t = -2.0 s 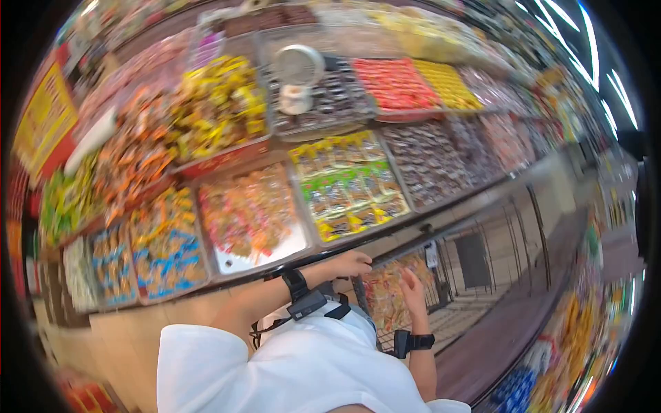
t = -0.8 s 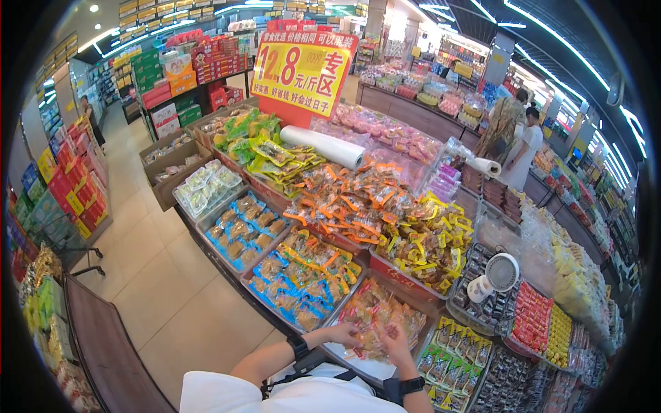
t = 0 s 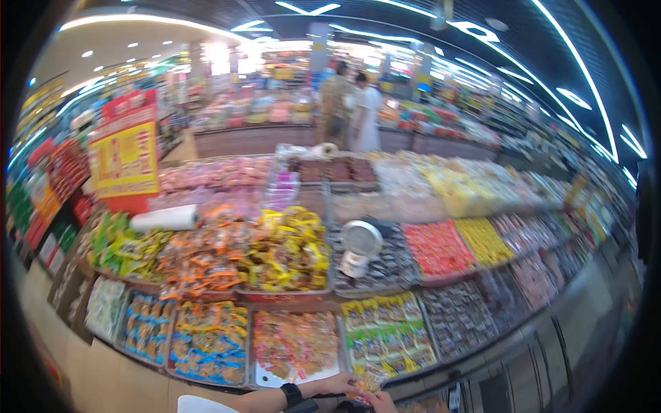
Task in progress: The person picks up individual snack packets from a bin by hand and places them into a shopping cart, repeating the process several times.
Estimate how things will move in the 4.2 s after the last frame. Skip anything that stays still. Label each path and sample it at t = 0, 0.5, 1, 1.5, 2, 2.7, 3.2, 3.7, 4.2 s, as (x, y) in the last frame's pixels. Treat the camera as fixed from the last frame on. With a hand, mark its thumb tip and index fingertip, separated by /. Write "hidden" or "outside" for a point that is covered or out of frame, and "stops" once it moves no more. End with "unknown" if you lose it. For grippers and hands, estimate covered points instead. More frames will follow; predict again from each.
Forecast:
clear snack packets with red-orange ends: (362, 391) outside hidden hidden hidden hidden hidden hidden hidden
clear snack packets with red-orange ends: hidden hidden hidden (271, 373) (278, 366) (309, 371) (400, 411) hidden hidden
left hand: (361, 391)/(360, 390) outside (377, 374)/(378, 366) (256, 376)/(257, 371) (272, 359)/(272, 348) (305, 369)/(302, 367) (397, 409)/(395, 406) (385, 395)/(390, 389) (284, 362)/(286, 357)
right hand: (366, 391)/(360, 394) outside (399, 383)/(399, 378) (294, 374)/(290, 368) (295, 365)/(292, 358) (315, 376)/(314, 372) outside (403, 402)/(403, 397) (323, 365)/(321, 356)

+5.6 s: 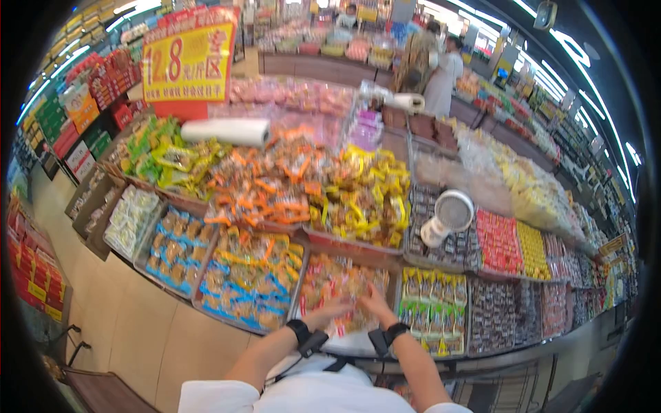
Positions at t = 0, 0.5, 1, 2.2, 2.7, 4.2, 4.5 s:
clear snack packets with red-orange ends: (355, 299) (346, 310) (373, 347) hidden hidden hidden hidden
clear snack packets with red-orange ends: hidden hidden hidden hidden hidden (369, 299) (386, 320)
left hand: (354, 308)/(355, 300) (337, 303)/(336, 307) (370, 352)/(370, 356) (415, 374)/(413, 371) (332, 316)/(331, 312) (359, 297)/(356, 281) (380, 315)/(382, 303)
right hand: (357, 297)/(365, 282) (352, 322)/(352, 307) (374, 342)/(375, 330) (423, 396)/(426, 392) (375, 327)/(376, 314) (391, 301)/(386, 305) (410, 329)/(405, 332)

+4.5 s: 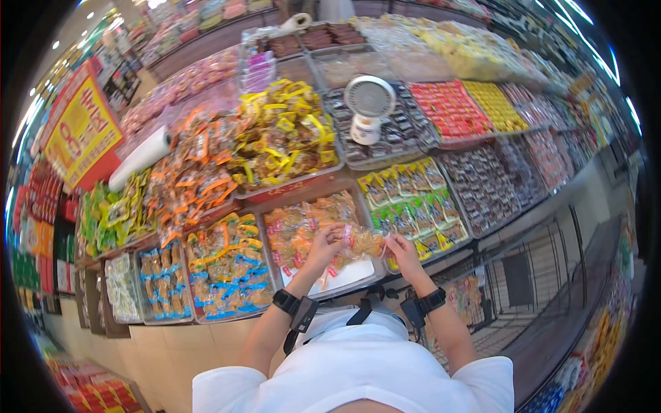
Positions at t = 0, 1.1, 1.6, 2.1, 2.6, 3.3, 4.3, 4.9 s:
clear snack packets with red-orange ends: (364, 242) (454, 311) hidden hidden hidden hidden hidden hidden
left hand: (348, 242)/(345, 228) (432, 305)/(435, 299) (315, 275)/(308, 258) (313, 260)/(316, 231) (304, 245)/(303, 210) (293, 245)/(294, 220) (302, 228)/(299, 230) (294, 203)/(291, 198)
right hand: (388, 241)/(385, 246) (450, 331)/(449, 323) (376, 260)/(370, 255) unknown

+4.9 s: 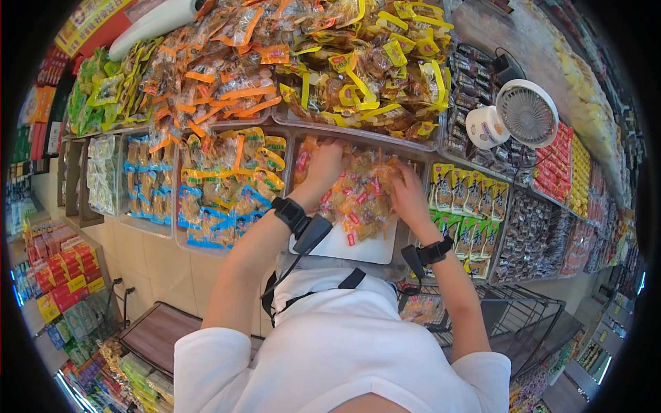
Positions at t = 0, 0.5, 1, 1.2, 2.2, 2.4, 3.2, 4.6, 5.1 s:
left hand: (347, 153)/(346, 143) (347, 211)/(336, 214) (350, 173)/(344, 171) (365, 157)/(360, 153) (357, 186)/(366, 166) (347, 200)/(352, 180) (323, 232)/(325, 220) (324, 184)/(337, 163) (335, 206)/(348, 188)
right hand: (397, 190)/(393, 178) (378, 225)/(380, 215) (391, 199)/(388, 184) (393, 194)/(393, 177) (382, 193)/(391, 165) (381, 202)/(389, 179) (377, 228)/(367, 206) (353, 163)/(350, 154) (361, 232)/(355, 214)

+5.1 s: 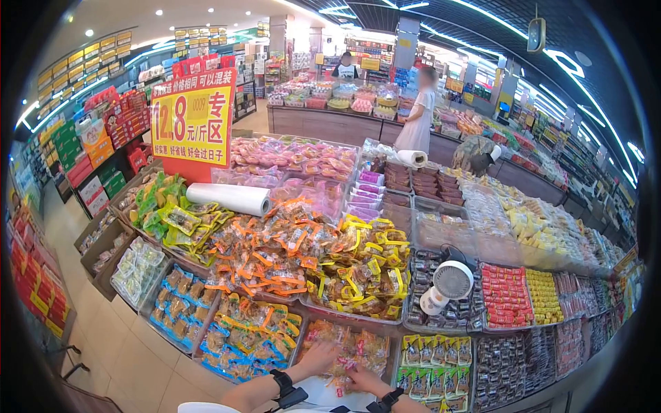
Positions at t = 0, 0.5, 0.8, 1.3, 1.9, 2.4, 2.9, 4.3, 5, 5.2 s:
left hand: (331, 362)/(341, 350) (327, 375)/(328, 370) (322, 375)/(329, 371) (324, 374)/(326, 371) (328, 358)/(339, 342) (307, 392)/(315, 384) (309, 390)/(314, 387) (342, 348)/(343, 344) (312, 373)/(317, 370) (318, 368)/(326, 364)
right hand: (349, 386)/(345, 374) (356, 374)/(351, 367) (363, 369)/(362, 357) (365, 356)/(360, 346) (362, 357)/(360, 346) (352, 407)/(347, 392) (352, 404)/(346, 388) (371, 354)/(369, 355) (357, 378)/(356, 371) (346, 388)/(341, 375)

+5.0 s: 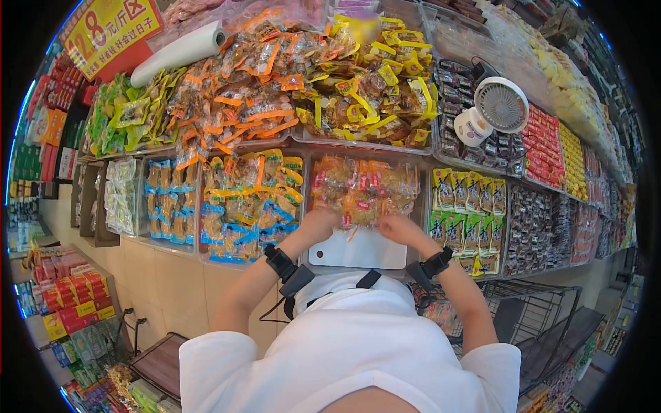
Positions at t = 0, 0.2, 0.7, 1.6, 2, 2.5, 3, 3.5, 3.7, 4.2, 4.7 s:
clear snack packets with red-orange ends: hidden hidden hidden (436, 316) (462, 312) (371, 236) (356, 176) hidden hidden hidden hidden
left hand: (329, 230)/(334, 225) (335, 222)/(344, 214) (421, 308)/(423, 302) (437, 320)/(442, 308) (463, 314)/(450, 311) (356, 242)/(359, 239) (338, 189)/(333, 171) (350, 200)/(352, 181) (397, 240)/(403, 232) (438, 327)/(438, 325) (421, 322)/(420, 318)
right hand: (384, 231)/(381, 220) (372, 243)/(364, 226) (420, 324)/(421, 317) (429, 322)/(429, 317) (471, 314)/(469, 308) (391, 251)/(388, 234) (375, 177)/(380, 166) (385, 205)/(385, 193) (403, 262)/(401, 255) (428, 334)/(429, 329) (420, 333)/(426, 328)

